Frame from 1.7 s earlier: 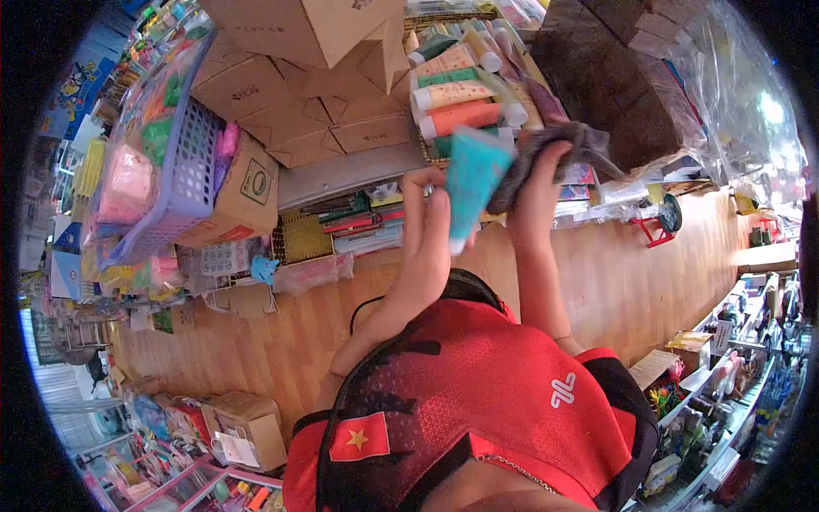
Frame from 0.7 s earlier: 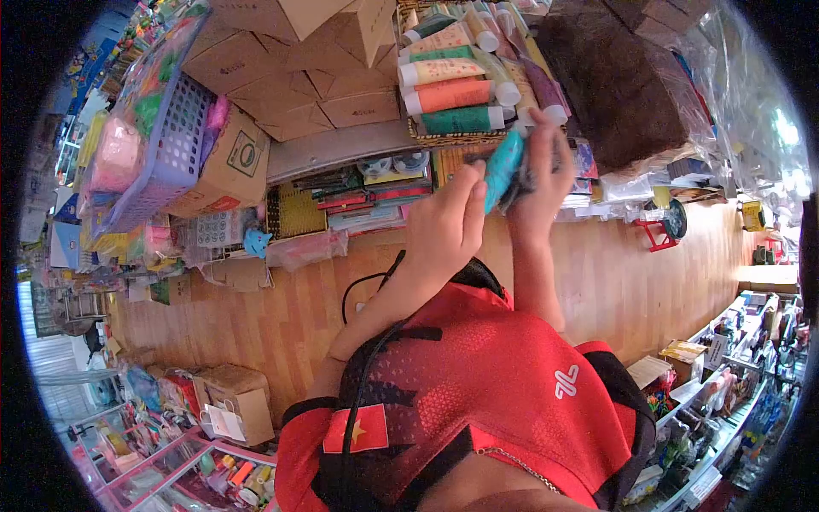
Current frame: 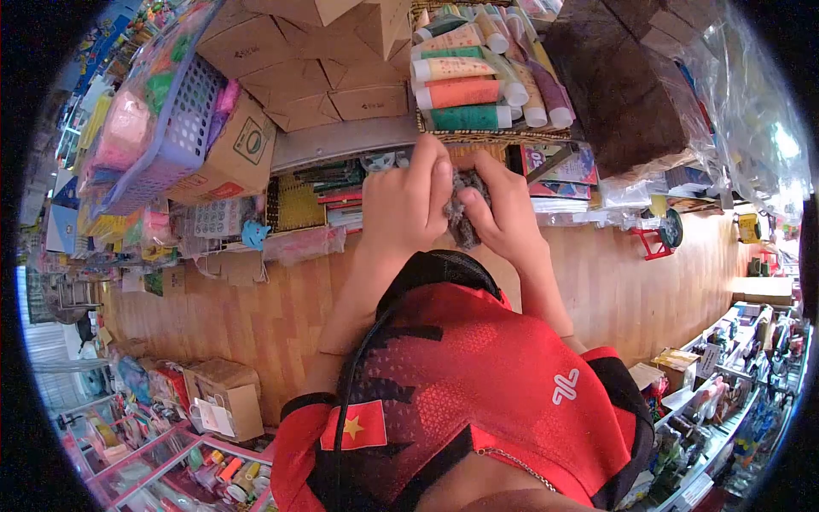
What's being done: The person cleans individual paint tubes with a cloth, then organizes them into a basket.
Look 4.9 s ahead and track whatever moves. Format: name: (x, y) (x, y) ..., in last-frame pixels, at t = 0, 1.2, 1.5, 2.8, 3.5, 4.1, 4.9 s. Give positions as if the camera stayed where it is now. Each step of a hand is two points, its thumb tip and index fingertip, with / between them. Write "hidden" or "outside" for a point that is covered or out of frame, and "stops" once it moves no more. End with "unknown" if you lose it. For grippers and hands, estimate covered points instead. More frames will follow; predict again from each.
teal tube: hidden (477, 47) hidden (455, 50) stops
light green tube: hidden hidden hidden hidden hidden (304, 255) (281, 220)
gray cleaning cloth: (463, 207) (531, 223) (521, 222) (460, 269) (420, 252) (303, 209) (328, 233)
left hand: (442, 160)/(439, 161) (465, 44)/(453, 19) (493, 96)/(492, 75) (340, 160)/(339, 153) (306, 195)/(304, 191) (265, 231)/(294, 208) (241, 221)/(272, 184)
right hand: (444, 205)/(460, 170) (528, 210)/(547, 203) (520, 209)/(536, 192) (459, 260)/(482, 262) (444, 249)/(453, 238) (299, 197)/(312, 186) (305, 232)/(324, 222)

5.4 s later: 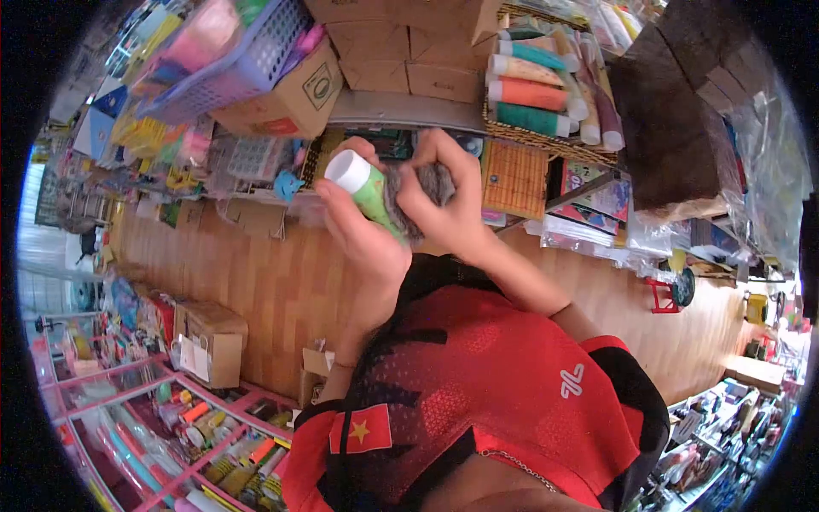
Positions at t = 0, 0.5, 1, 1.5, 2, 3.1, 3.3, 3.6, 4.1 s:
light green tube: (367, 192) (337, 189) (292, 196) (283, 175) (265, 187) (257, 173) (287, 196) (260, 168) (301, 150)
gray cleaning cloth: (420, 192) (382, 197) (306, 191) (292, 176) (271, 185) (278, 198) (279, 150) (283, 188) (324, 168)
left hand: (313, 181)/(357, 142) (282, 181)/(325, 147) (241, 190)/(278, 158) (244, 168)/(282, 145) (222, 180)/(251, 156) (220, 146)/(251, 137) (238, 151)/(265, 131) (222, 146)/(255, 120) (276, 134)/(308, 106)
right hand: (399, 179)/(422, 176) (362, 190)/(384, 179) (293, 194)/(307, 177) (281, 167)/(294, 156) (256, 190)/(266, 174) (261, 181)/(272, 170) (257, 145)/(273, 136) (263, 179)/(277, 170) (308, 150)/(324, 151)

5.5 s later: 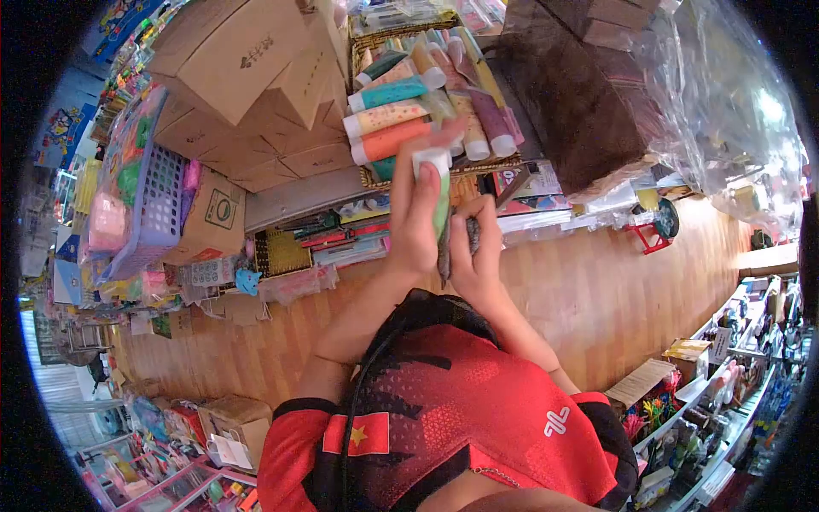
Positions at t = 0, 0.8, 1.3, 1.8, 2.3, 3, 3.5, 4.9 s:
light green tube: (438, 192) (475, 58) (445, 84) stops
peach tube: hidden hidden hidden hidden hidden hidden (348, 294) (453, 328)
gray cleaning cloth: (461, 241) (542, 255) (491, 264) (375, 284) (405, 328) (396, 313) (387, 291) (465, 377)
left hand: (428, 162)/(452, 134) (481, 77)/(469, 51) (410, 155)/(410, 128) (278, 270)/(282, 269) (278, 221)/(280, 214) (320, 244)/(331, 241) (333, 286)/(353, 288) (428, 338)/(451, 320)
right hand: (448, 220)/(457, 216) (553, 216)/(533, 182) (499, 222)/(467, 198) (387, 252)/(366, 253) (385, 304)/(396, 298) (418, 292)/(406, 301) (387, 278)/(394, 262) (455, 369)/(471, 366)

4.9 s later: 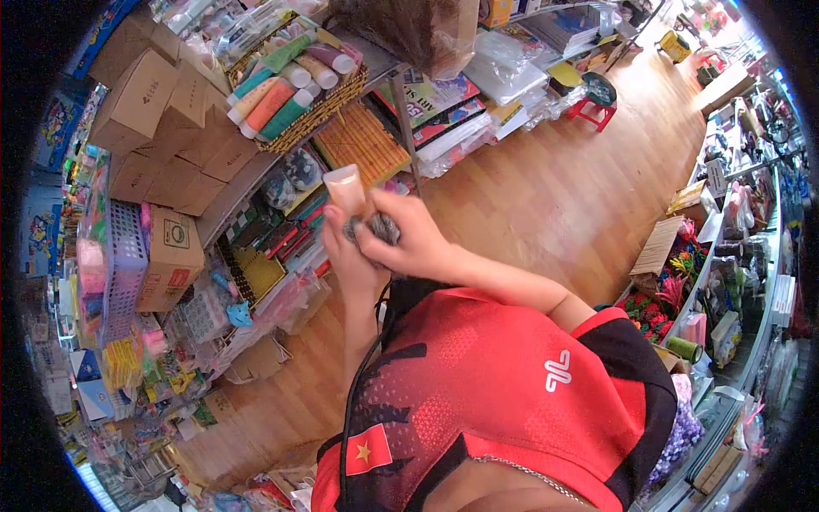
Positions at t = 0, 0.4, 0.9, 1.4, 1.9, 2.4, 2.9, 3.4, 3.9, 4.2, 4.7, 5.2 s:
peach tube: (347, 196) (334, 201) (345, 216) (329, 200) (347, 185) (372, 176) (393, 177) (379, 170) (369, 178) (385, 186) (395, 164) (342, 181)
gray cleaning cloth: (375, 230) (373, 243) (384, 202) (390, 204) (379, 221) (394, 198) (418, 165) (418, 148) (387, 142) (426, 88) (424, 153) (410, 141)
left hand: (322, 208)/(349, 196) (308, 210)/(340, 201) (314, 216)/(348, 204) (305, 206)/(318, 194) (314, 202)/(329, 183) (359, 194)/(359, 204) (401, 201)/(379, 173) (347, 201)/(370, 184) (345, 204)/(371, 196) (349, 215)/(382, 211) (360, 196)/(386, 204) (311, 212)/(359, 217)
right hand: (358, 225)/(375, 217) (358, 240)/(374, 234) (367, 207)/(382, 203) (379, 194)/(383, 184) (367, 209)/(362, 183) (371, 190)/(371, 181) (396, 156)/(405, 129) (427, 128)/(423, 88) (357, 156)/(370, 109) (415, 77)/(407, 67) (382, 171)/(367, 158) (404, 154)/(395, 118)

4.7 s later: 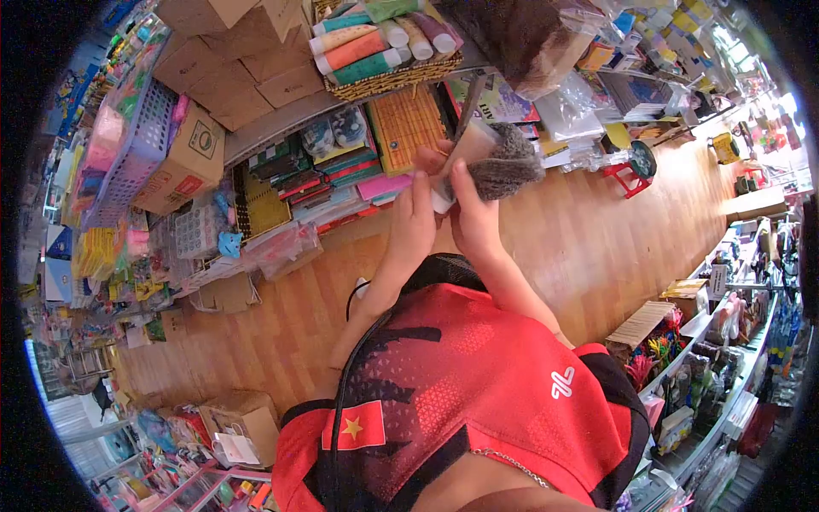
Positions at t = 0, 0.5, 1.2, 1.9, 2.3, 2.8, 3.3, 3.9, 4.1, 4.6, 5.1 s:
peach tube: (463, 159) (411, 154) (447, 148) (460, 182) (442, 158) (456, 151) (462, 190) (444, 116) (440, 81) (376, 48) outside
gray cleaning cloth: (503, 161) (489, 143) (455, 177) (491, 141) (446, 187) (451, 174) (474, 151) (484, 80) (483, 46) (403, 20) outside
left hand: (419, 175)/(437, 193) (370, 171)/(412, 195) (410, 177)/(425, 189) (433, 201)/(434, 220) (393, 177)/(426, 193) (425, 194)/(429, 198) (439, 202)/(444, 220) (438, 128)/(430, 126) (421, 93)/(424, 97) (367, 58)/(357, 51) (326, 74)/(338, 73)
right hand: (459, 161)/(443, 142) (478, 154)/(483, 117) (466, 167)/(448, 162) (492, 113)/(487, 102) (468, 165)/(456, 129) (438, 161)/(446, 145) (466, 135)/(467, 123) (474, 63)/(467, 59) (479, 32)/(475, 29) (385, 31)/(396, 9) outside

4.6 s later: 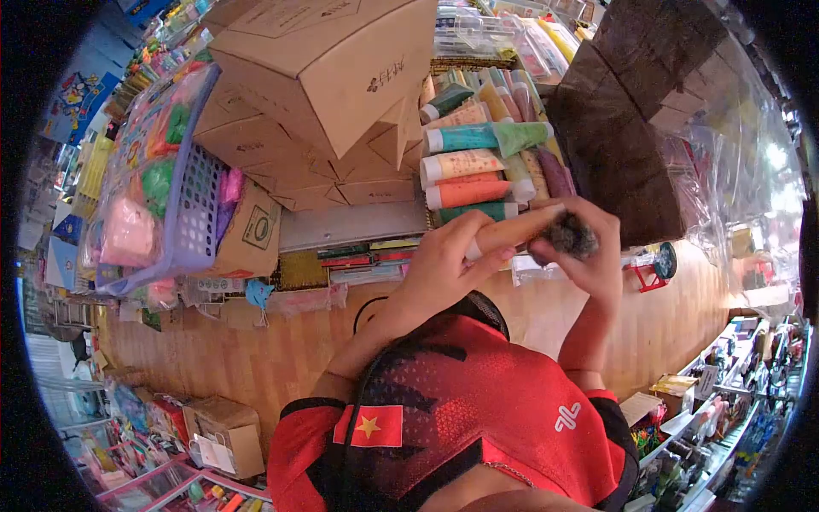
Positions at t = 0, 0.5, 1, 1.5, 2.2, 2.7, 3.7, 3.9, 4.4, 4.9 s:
peach tube: (514, 230) (466, 58) (454, 77) hidden hidden hidden hidden hidden hidden hidden
gray cleaning cloth: (569, 237) (501, 42) (469, 37) (448, 226) (300, 223) (320, 219) (309, 229) stops
yellow woven basket: (301, 269) (301, 269) (301, 269) (301, 269) (301, 269) (301, 269) (299, 275) (304, 293) (298, 331) (323, 373)
left hand: (508, 253)/(491, 220) (467, 280)/(479, 277) (419, 351)/(435, 346) (367, 392)/(388, 391) (295, 316)/(301, 316) (290, 293)/(300, 295) (303, 312)/(309, 310) (306, 339)/(313, 335) (304, 375)/(311, 374) (320, 415)/(326, 414)
right hand: (544, 239)/(559, 198) (486, 36)/(499, 42) (455, 43)/(478, 40) (430, 250)/(478, 190) (287, 237)/(302, 224) (297, 235)/(310, 236) (277, 246)/(284, 226) (282, 246)/(288, 224) (312, 266)/(299, 256) (439, 357)/(431, 353)

